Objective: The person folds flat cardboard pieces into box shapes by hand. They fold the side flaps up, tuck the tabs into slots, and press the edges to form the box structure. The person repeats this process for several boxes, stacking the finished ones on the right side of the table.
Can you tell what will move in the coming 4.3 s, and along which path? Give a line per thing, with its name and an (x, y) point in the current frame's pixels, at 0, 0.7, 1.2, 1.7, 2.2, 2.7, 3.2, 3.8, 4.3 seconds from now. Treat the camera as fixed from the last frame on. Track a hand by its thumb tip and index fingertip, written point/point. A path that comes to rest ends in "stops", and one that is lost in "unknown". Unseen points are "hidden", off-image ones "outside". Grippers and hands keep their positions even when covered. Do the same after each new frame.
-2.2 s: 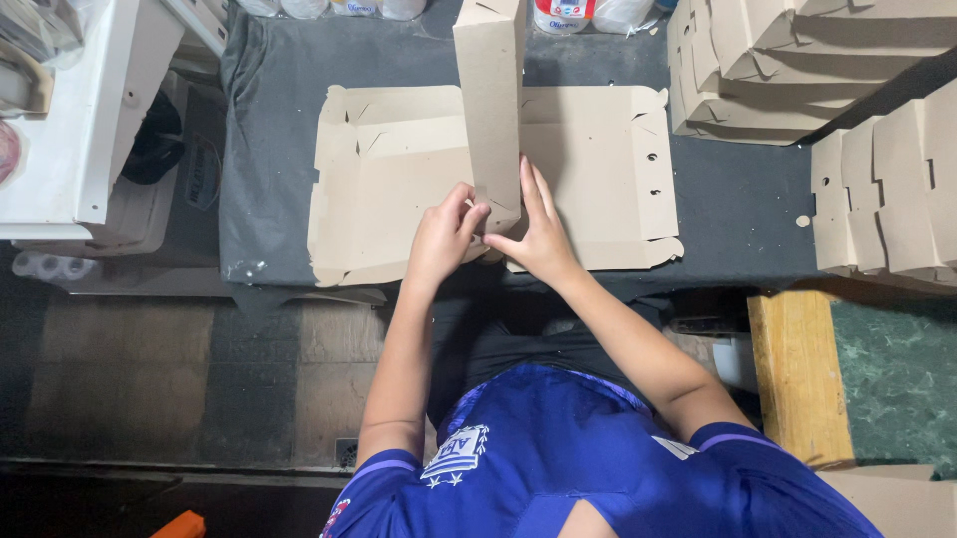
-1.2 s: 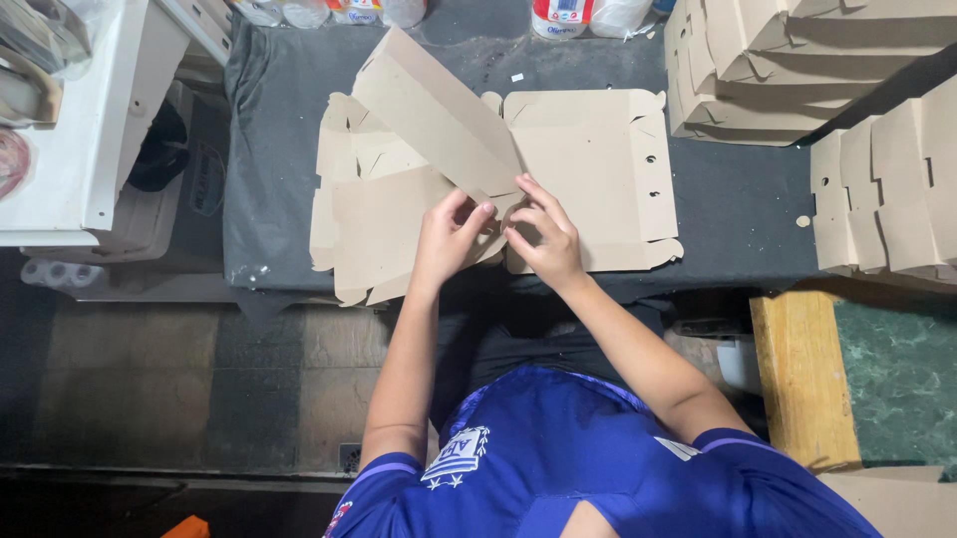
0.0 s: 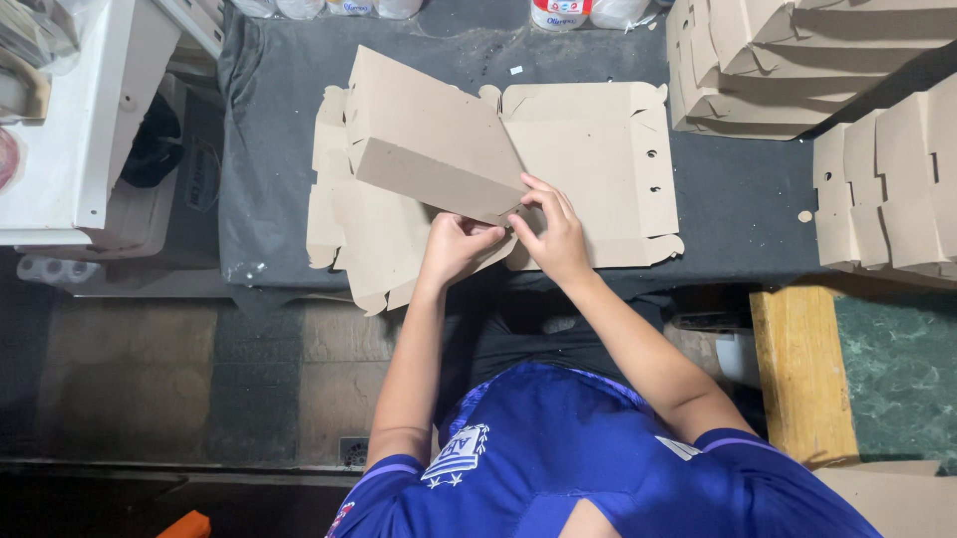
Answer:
brown cardboard box with hinged lid: (437, 167) (437, 168) (439, 177) (451, 172) (475, 165) (499, 170) (486, 174) (491, 164) (494, 171)
left hand: (515, 231)/(510, 224) (498, 222)/(481, 205) (507, 216)/(495, 232) (510, 215)/(504, 219) (524, 236)/(513, 195) (428, 309)/(451, 282) (391, 289)/(398, 282) (466, 264)/(474, 254) (469, 256)/(451, 210)
right hand: (511, 216)/(524, 203) (516, 228)/(513, 186) (515, 226)/(525, 184) (520, 230)/(531, 184) (520, 220)/(547, 185) (543, 211)/(576, 193) (545, 249)/(545, 243) (479, 265)/(472, 236) (498, 248)/(493, 247)

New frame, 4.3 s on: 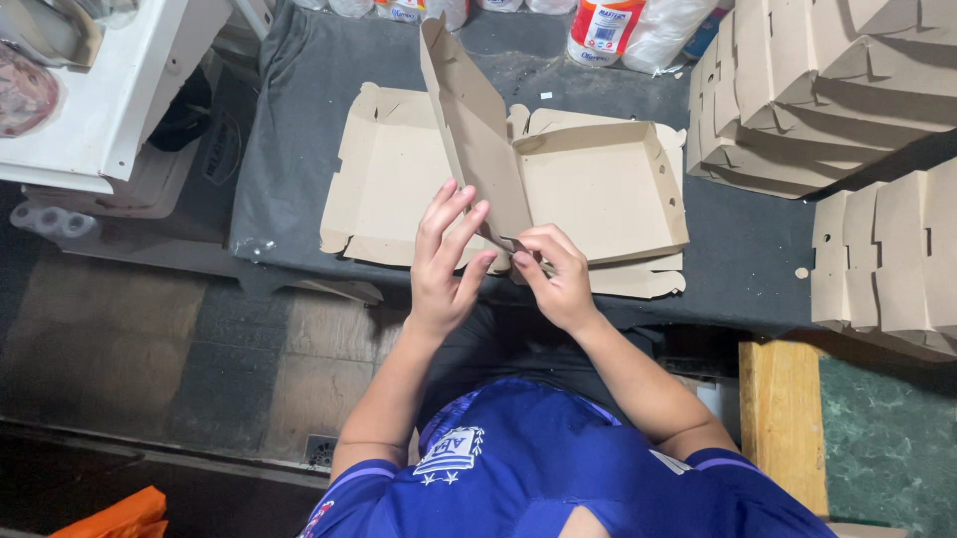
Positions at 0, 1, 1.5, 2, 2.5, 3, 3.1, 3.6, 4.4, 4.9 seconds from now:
brown cardboard box with hinged lid: (526, 176) (547, 177) (551, 181) (567, 191) (567, 192) (568, 192) (572, 192) (575, 189) (530, 200) (537, 214)
left hand: (493, 251)/(484, 205) (532, 240)/(537, 215) (532, 244)/(544, 234) (527, 242)/(541, 232) (532, 246)/(548, 239) (531, 238)/(541, 235) (531, 239)/(541, 238) (534, 236)/(495, 193) (448, 205)/(414, 172) (464, 217)/(447, 183)
right hand: (516, 252)/(511, 250) (524, 260)/(524, 252) (530, 255)/(529, 246) (530, 248)/(530, 237) (531, 247)/(530, 238) (525, 247)/(525, 239) (525, 247)/(525, 239) (521, 260)/(518, 245) (643, 97)/(657, 63) (652, 83)/(638, 67)

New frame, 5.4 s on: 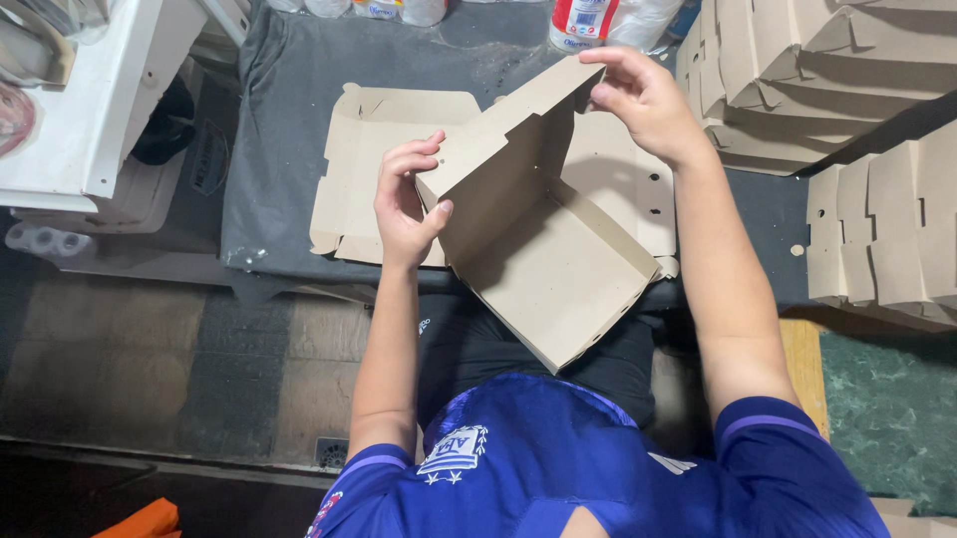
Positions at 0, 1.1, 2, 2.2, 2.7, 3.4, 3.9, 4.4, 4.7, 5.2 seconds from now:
brown cardboard box with hinged lid: (520, 212) (517, 207) (488, 184) (488, 184) (486, 180) (486, 174) (484, 174) (496, 179) (506, 177) (504, 170)
left hand: (448, 199)/(433, 166) (443, 181)/(427, 132) (353, 174)/(322, 165) (352, 180)/(320, 171) (402, 194)/(310, 178) (473, 231)/(423, 192) (462, 229)/(412, 189) (438, 218)/(407, 190) (441, 202)/(410, 168) (441, 170)/(410, 127)
right hand: (594, 88)/(581, 60) (580, 107)/(574, 84) (676, 246)/(674, 232) (644, 268)/(639, 257) (629, 250)/(633, 230) (593, 244)/(614, 203) (601, 231)/(612, 200) (619, 206)/(620, 197) (575, 165)/(585, 126) (567, 151)/(567, 137)

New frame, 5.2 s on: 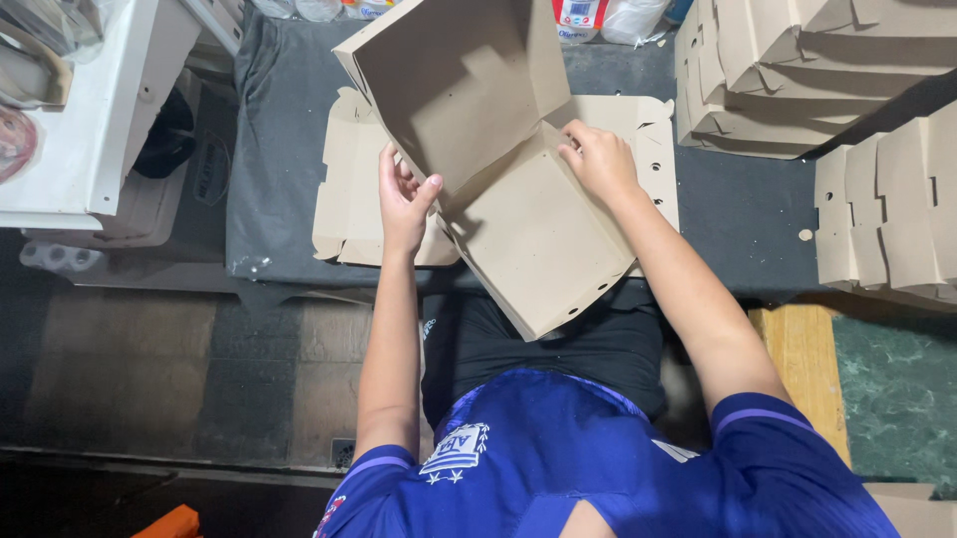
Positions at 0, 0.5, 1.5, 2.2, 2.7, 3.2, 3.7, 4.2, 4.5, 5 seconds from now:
brown cardboard box with hinged lid: (501, 172) (503, 172) (509, 188) (509, 196) (515, 202) (512, 204) (513, 204) (517, 211) (515, 207) (505, 190)
left hand: (437, 176)/(404, 134) (448, 177)/(416, 133) (461, 188)/(433, 145) (455, 195)/(427, 148) (455, 206)/(431, 156) (457, 205)/(430, 155) (458, 209)/(432, 155) (459, 213)/(435, 159) (454, 209)/(429, 154) (435, 182)/(416, 144)
right hand: (565, 149)/(564, 135) (564, 141)/(566, 131) (556, 157)/(556, 159) (558, 179)/(557, 169) (563, 177)/(566, 177) (560, 196)/(562, 180) (551, 206)/(558, 187) (556, 199)/(569, 202) (555, 196)/(569, 193) (572, 177)/(574, 156)

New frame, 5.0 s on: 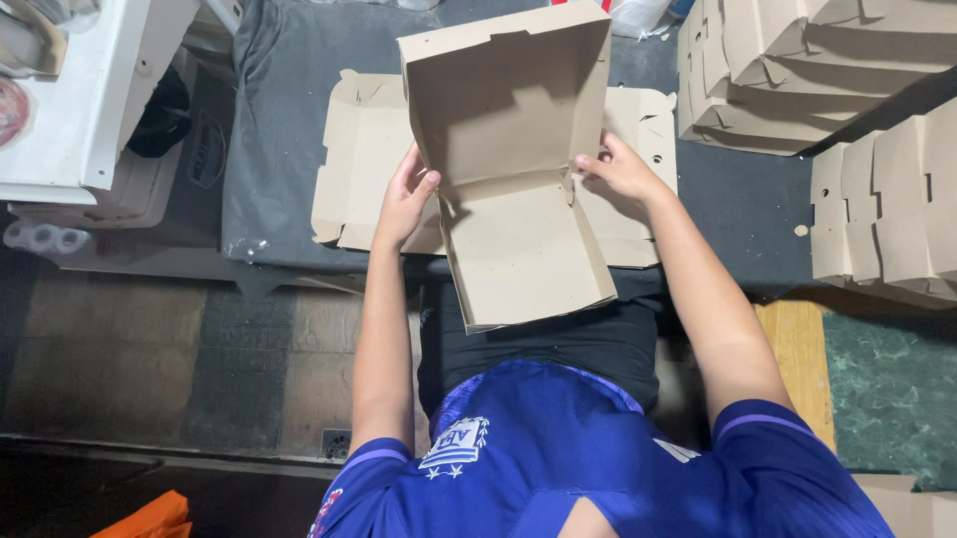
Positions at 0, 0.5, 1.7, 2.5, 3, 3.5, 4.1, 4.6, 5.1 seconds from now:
brown cardboard box with hinged lid: (508, 179) (524, 143) (532, 184) (629, 203) (755, 227) (795, 235) (794, 226) (792, 213) (775, 215)
flat die-cut cardboard box blank: (374, 157) (374, 157) (374, 157) (374, 157) (374, 157) (374, 157) (374, 157) (508, 162) (497, 163)
left hand: (439, 169)/(421, 130) (445, 134)/(441, 88) (478, 243)/(455, 222) (517, 253)/(510, 224) (615, 269)/(618, 228) (649, 292)/(673, 270) (624, 263)/(635, 247) (595, 264)/(607, 254) (575, 271)/(581, 262)
right hand: (575, 169)/(578, 148) (604, 106)/(603, 85) (602, 229)/(615, 193) (643, 298)/(687, 249) (701, 314)/(760, 307) (720, 289)/(748, 311) (725, 275)/(732, 290) (733, 265)/(736, 278) (675, 285)/(681, 284)

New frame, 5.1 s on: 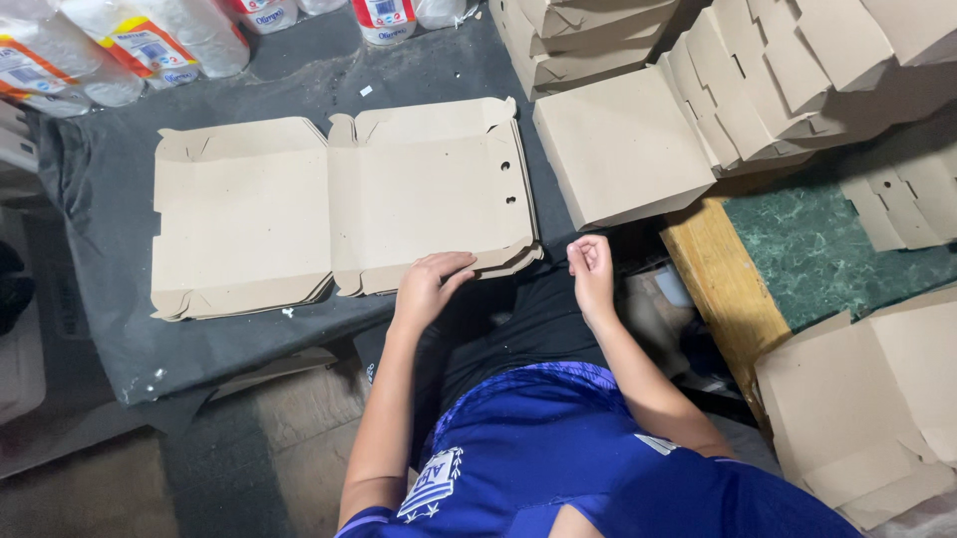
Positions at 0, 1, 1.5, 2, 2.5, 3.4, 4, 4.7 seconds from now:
flat die-cut cardboard box blank: (341, 209) (339, 212) (340, 211) (341, 210) (343, 208) (335, 214) (315, 218) (309, 226)
left hand: (474, 273)/(477, 261) (468, 283)/(456, 251) (475, 277)/(458, 234) (475, 274)/(463, 242) (462, 262)/(446, 222) (433, 281)/(412, 246) (360, 320)/(345, 296) (395, 337)/(386, 316)
right hand: (572, 244)/(576, 241) (460, 283)/(461, 222) (467, 277)/(482, 236) (478, 252)/(478, 232) (467, 234)/(464, 200) (441, 260)/(439, 214) (440, 163)/(432, 126) (335, 135)/(334, 122)

